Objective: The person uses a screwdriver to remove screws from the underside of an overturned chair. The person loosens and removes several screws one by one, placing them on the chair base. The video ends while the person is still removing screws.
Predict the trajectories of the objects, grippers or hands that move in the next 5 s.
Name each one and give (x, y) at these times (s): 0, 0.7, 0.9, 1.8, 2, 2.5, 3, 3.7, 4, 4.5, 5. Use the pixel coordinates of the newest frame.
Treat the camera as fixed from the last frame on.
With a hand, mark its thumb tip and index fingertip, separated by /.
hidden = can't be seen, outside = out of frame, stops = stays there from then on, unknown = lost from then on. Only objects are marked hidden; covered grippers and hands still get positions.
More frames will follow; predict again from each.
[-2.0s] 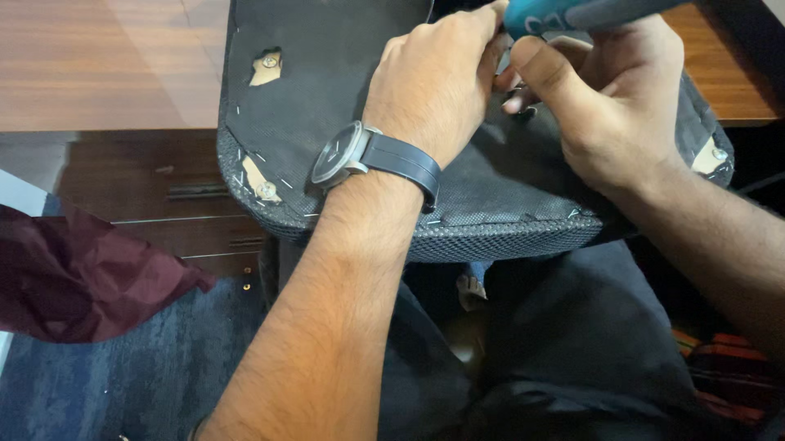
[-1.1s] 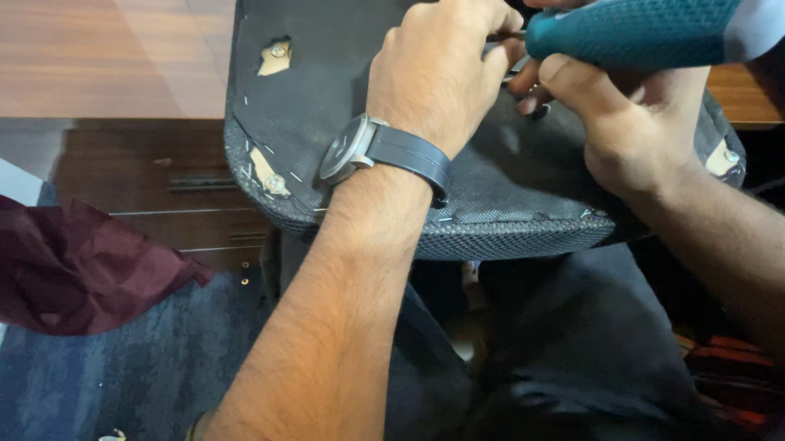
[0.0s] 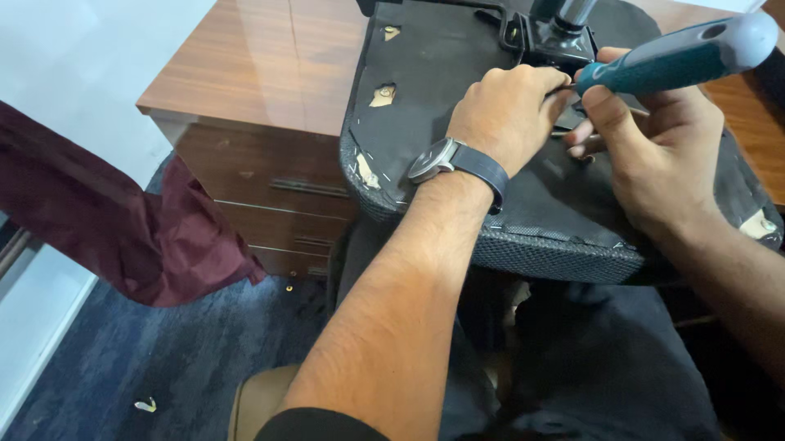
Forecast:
teal and grey screwdriver: (650, 66) (647, 87) (648, 81) (654, 61) (653, 82) (669, 73) (651, 98) (647, 101) (649, 112) (645, 105) (639, 105)
left hand: (570, 94)/(568, 85) (566, 104)/(572, 102) (567, 105)/(562, 107) (567, 101)/(598, 56) (577, 102)/(592, 56) (563, 101)/(578, 87) (562, 103)/(583, 90) (568, 107)/(564, 102) (566, 104)/(566, 98) (568, 111)/(567, 87) (570, 110)/(572, 90)
right hand: (594, 100)/(601, 59) (581, 112)/(600, 69) (586, 114)/(591, 73) (603, 109)/(623, 56) (585, 107)/(599, 90) (594, 96)/(615, 72) (593, 117)/(612, 78) (590, 118)/(586, 117) (599, 131)/(593, 128) (578, 131)/(584, 130) (584, 131)/(587, 127)

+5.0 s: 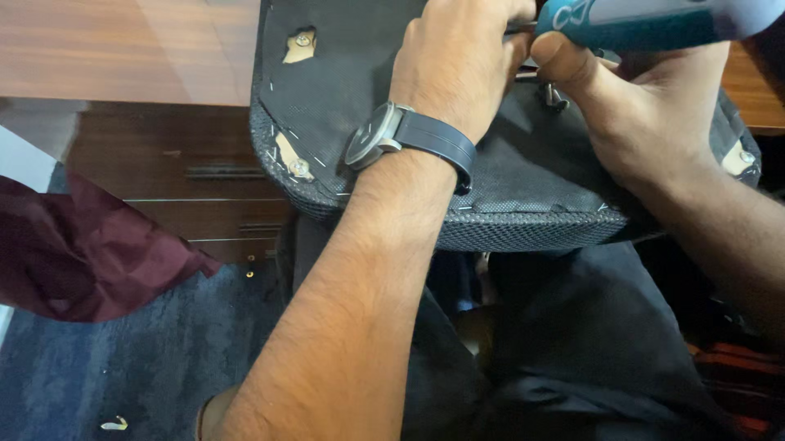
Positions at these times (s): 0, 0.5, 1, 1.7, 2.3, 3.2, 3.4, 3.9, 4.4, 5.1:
teal and grey screwdriver: (619, 21) (629, 16) (627, 11) outside (626, 5) (555, 14) (605, 9) (576, 20) (602, 22) (600, 21)
left hand: (532, 37)/(533, 10) (532, 35)/(530, 23) (537, 29)/(527, 34) (539, 24)/(534, 11) (543, 24)/outside (539, 20)/(536, 20) (537, 27)/(532, 20) (534, 26)/(533, 9) (542, 34)/(524, 9) (532, 34)/(522, 11)
right hand: (552, 63)/(556, 57) (563, 50)/(561, 45) (574, 37)/(565, 27) (574, 48)/(568, 36) (562, 55)/(565, 38) (577, 36)/(573, 9) (565, 52)/(574, 29) (569, 45)/(570, 33) (575, 63)/(567, 37) (564, 61)/(562, 41)

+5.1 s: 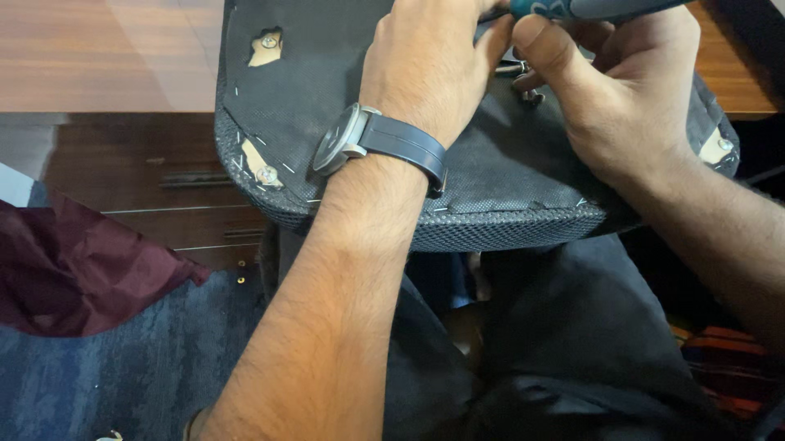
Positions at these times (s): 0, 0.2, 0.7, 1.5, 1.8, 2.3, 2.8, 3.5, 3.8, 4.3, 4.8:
teal and grey screwdriver: (577, 7) (572, 8) (580, 10) (605, 14) (621, 8) (599, 13) (588, 10) (564, 11) (572, 15) (545, 19) (597, 23)
left hand: (510, 23)/outside (505, 23)/(501, 11) (506, 27)/(503, 17) (501, 26)/(509, 15) (510, 37)/(511, 1) (509, 17)/(508, 7) (506, 23)/(502, 17) (505, 26)/(500, 18) (504, 29)/(510, 9) (501, 24)/(502, 11) (507, 34)/(511, 15)
right hand: (541, 51)/(539, 30) (553, 47)/(546, 35) (544, 54)/(543, 35) (545, 47)/(533, 42) (555, 32)/(537, 33) (538, 53)/(532, 47) (546, 52)/(539, 30) (560, 43)/(553, 30) (553, 47)/(548, 33) (556, 51)/(546, 35) (539, 59)/(537, 50)

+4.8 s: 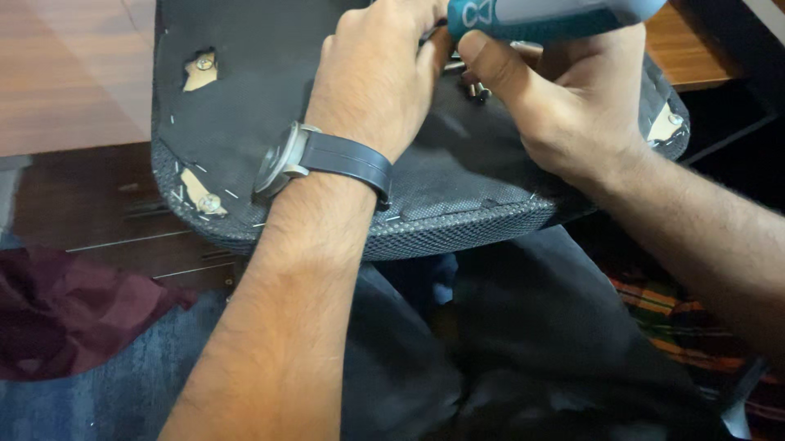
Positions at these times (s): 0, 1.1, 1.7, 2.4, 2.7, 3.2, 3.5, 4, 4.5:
teal and grey screwdriver: (534, 17) (482, 14) (468, 22) (483, 19) (486, 20) (492, 21) (500, 20) (514, 18) hidden
left hand: (452, 33)/(454, 13) (446, 28)/(435, 3) (451, 27)/(438, 7) (444, 30)/(439, 18) (442, 23)/(428, 11) (443, 26)/(429, 36) (458, 22)/(432, 17) stops
right hand: (481, 58)/(479, 49) (495, 51)/(487, 29) (493, 52)/(475, 50) (497, 44)/(484, 35) (501, 47)/(486, 39) (480, 47)/(475, 15) (486, 41)/(476, 28) (485, 35)/(477, 35) (498, 38)/(478, 42)

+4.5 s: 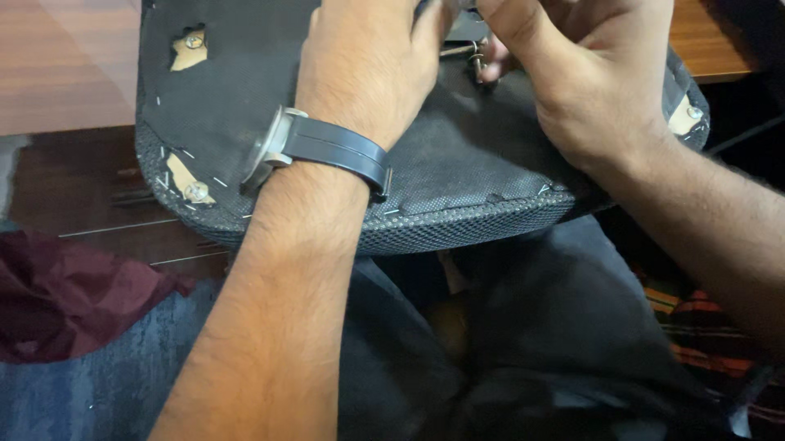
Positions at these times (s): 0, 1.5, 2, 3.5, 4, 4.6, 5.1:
left hand: (450, 6)/outside outside outside outside (460, 0)/outside (459, 11)/outside outside
right hand: (507, 15)/(485, 20) (495, 17)/outside outside (483, 10)/outside (483, 14)/outside (485, 26)/outside (502, 9)/outside

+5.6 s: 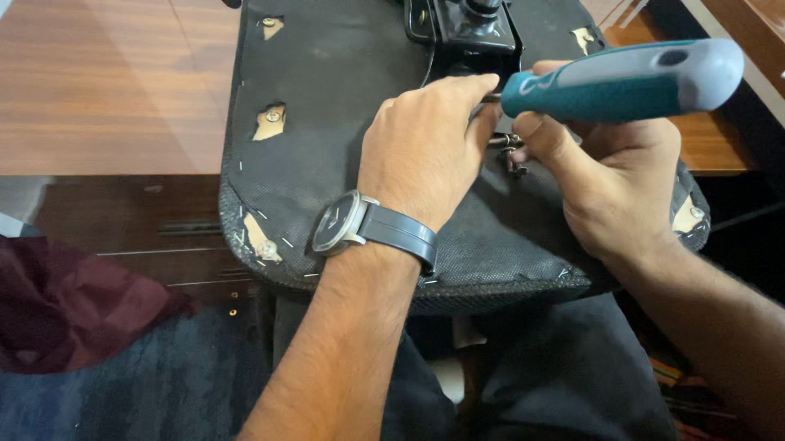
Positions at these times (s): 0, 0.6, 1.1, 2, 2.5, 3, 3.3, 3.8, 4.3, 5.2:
teal and grey screwdriver: (601, 87) (597, 99) (603, 99) (595, 63) (599, 92) (604, 84) (602, 80) (601, 89) (608, 101) (607, 105)
right hand: (528, 128)/(530, 92) (527, 136)/(533, 96) (528, 136)/(539, 74) (526, 134)/(540, 72) (524, 133)/(528, 80) (525, 129)/(531, 88) (540, 138)/(550, 81) (527, 136)/(528, 87) (526, 126)/(536, 80) (521, 125)/(537, 81)

